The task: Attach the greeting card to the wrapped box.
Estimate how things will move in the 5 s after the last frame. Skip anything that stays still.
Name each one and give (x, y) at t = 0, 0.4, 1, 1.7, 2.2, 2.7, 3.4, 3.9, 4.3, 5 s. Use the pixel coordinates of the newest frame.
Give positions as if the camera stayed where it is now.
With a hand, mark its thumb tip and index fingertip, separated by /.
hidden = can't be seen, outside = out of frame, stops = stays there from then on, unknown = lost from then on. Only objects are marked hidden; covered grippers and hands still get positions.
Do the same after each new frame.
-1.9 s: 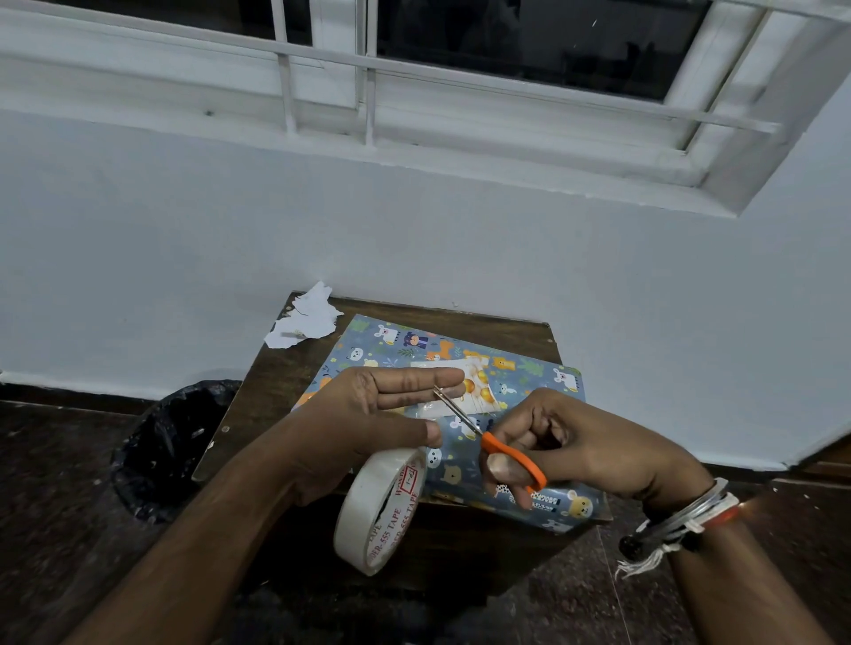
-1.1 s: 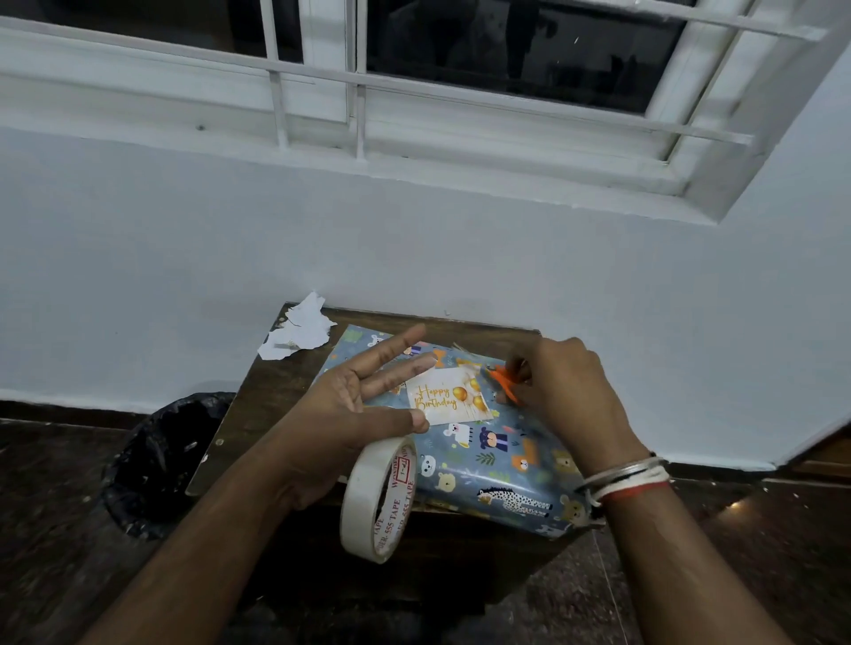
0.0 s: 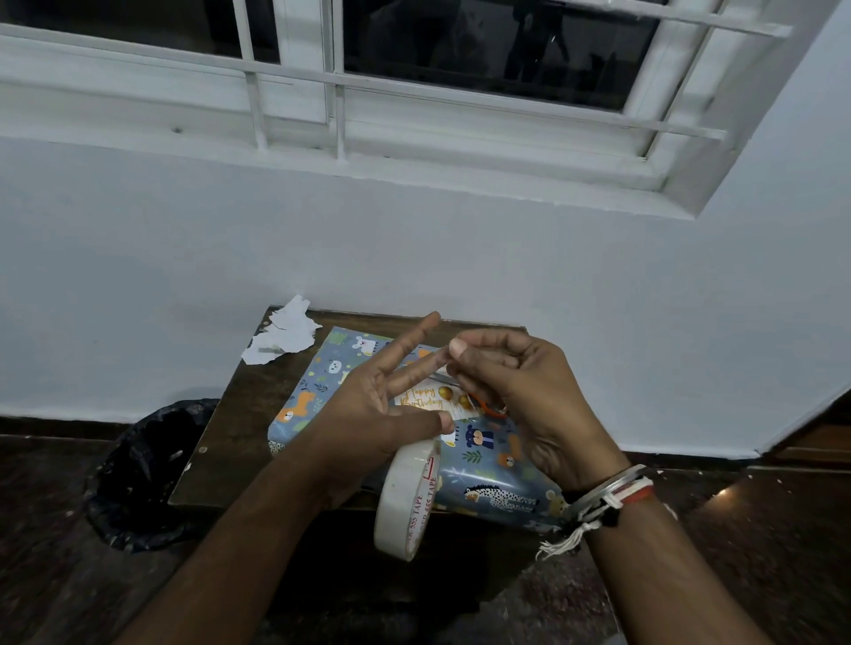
roll of clear tape: (407, 499) (412, 507) (407, 503) (405, 499) (417, 489) (407, 465) (413, 422) (427, 387) (431, 394) (421, 355)
left hand: (449, 425)/(443, 318) (460, 440)/(454, 319) (451, 436)/(444, 326) (450, 424)/(437, 317) (442, 422)/(438, 305) (436, 398)/(428, 342) (429, 375)/(418, 400) (425, 377)/(419, 398) (430, 380)/(428, 393) (425, 368)/(424, 373)
right hand: (454, 347)/(459, 343) (466, 362)/(506, 340) (477, 411)/(505, 374) (493, 397)/(502, 384) (436, 397)/(431, 409) (428, 371)/(433, 379) (447, 360)/(450, 364) (448, 355)/(446, 356) (441, 360)/(436, 362) (478, 328)/(472, 343)

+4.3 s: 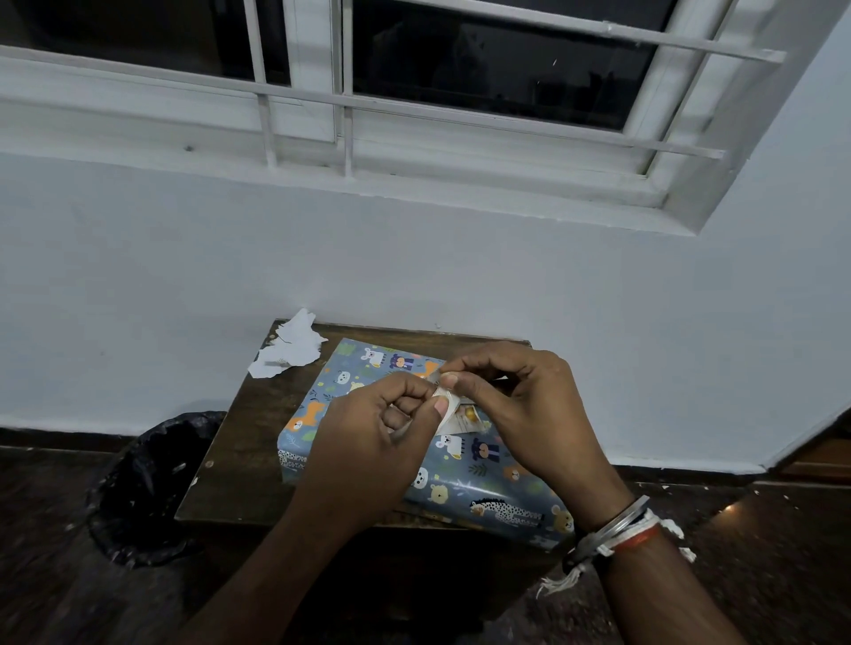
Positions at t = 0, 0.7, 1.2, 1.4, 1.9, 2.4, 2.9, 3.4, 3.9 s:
roll of clear tape: (439, 410) (428, 371) (530, 336) (554, 341) (491, 349) (493, 347) (493, 347) (494, 345) (486, 319)
orange-handled scissors: (484, 399) (484, 399) (484, 399) (484, 399) (484, 399) (483, 387) (516, 327) (505, 316) (495, 306)
blue gift-wrapped box with greeting card: (436, 439) (436, 439) (436, 439) (443, 429) (447, 417) stops
left hand: (438, 396)/(436, 409) (433, 384)/(432, 389) (462, 522)/(452, 442) (464, 487)/(448, 440) (465, 477)/(447, 437) (466, 476)/(451, 425) (465, 481)/(451, 421) (460, 484)/(443, 421) (440, 495)/(437, 434)
right hand: (449, 376)/(444, 379) (485, 344)/(479, 359) (542, 357)/(533, 347) (558, 360)/(547, 355) (509, 345)/(498, 344) (487, 387)/(476, 375) (534, 326)/(522, 319) (482, 355)/(488, 366) (494, 333)/(493, 327)

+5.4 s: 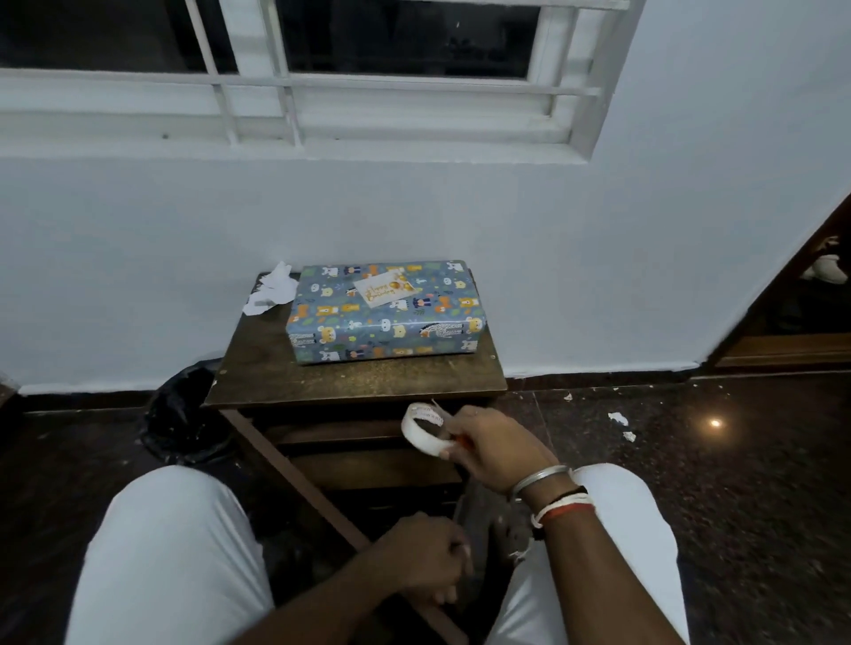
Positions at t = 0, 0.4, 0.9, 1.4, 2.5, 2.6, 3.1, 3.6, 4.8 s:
roll of clear tape: (428, 430) (384, 463) (381, 428) (376, 429) hidden hidden hidden hidden hidden
orange-handled scissors: (449, 422) hidden hidden hidden (410, 423) hidden hidden hidden hidden
white paper scraps: (271, 290) (271, 290) (271, 290) (271, 290) (271, 290) (271, 290) (271, 290) (269, 289) (202, 394)
wooden cabinet door: (332, 519) (270, 499) (270, 499) (270, 499) (353, 448) (367, 444) (360, 421) hidden hidden
left hand: (454, 544)/(461, 562) (367, 448)/(370, 448) (370, 438)/(371, 430) (363, 429)/(347, 429) (382, 451)/(385, 438) (381, 455)/(387, 440) (343, 388)/(343, 385) (239, 294)/(225, 299) (179, 375)/(167, 385)
right hand: (443, 455)/(438, 445) (388, 482)/(384, 466) (407, 447)/(401, 407) (423, 425)/(432, 395) (426, 441)/(419, 434) (432, 440)/(423, 416) (392, 419)/(387, 399) (269, 280)/(275, 272) (192, 363)/(200, 353)

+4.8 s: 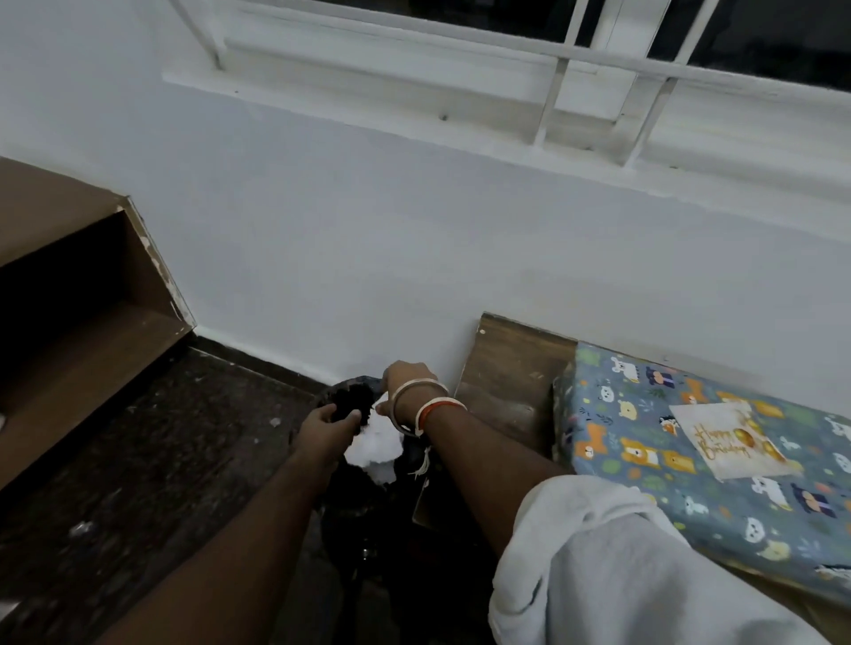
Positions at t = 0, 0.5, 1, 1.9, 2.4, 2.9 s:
blue gift-wrapped box with greeting card: (718, 465) (718, 465) (727, 466) (684, 379) (688, 377) (699, 380)
left hand: (359, 410)/(338, 410) (537, 394)/(509, 371) (634, 486)/(626, 423) (598, 414)/(590, 345) (600, 389)/(591, 334) (611, 497)/(598, 376)
right hand: (382, 407)/(390, 392) (538, 385)/(540, 355) (763, 539)/(820, 456) (719, 450)/(783, 391) (739, 447)/(792, 392) (716, 507)/outside

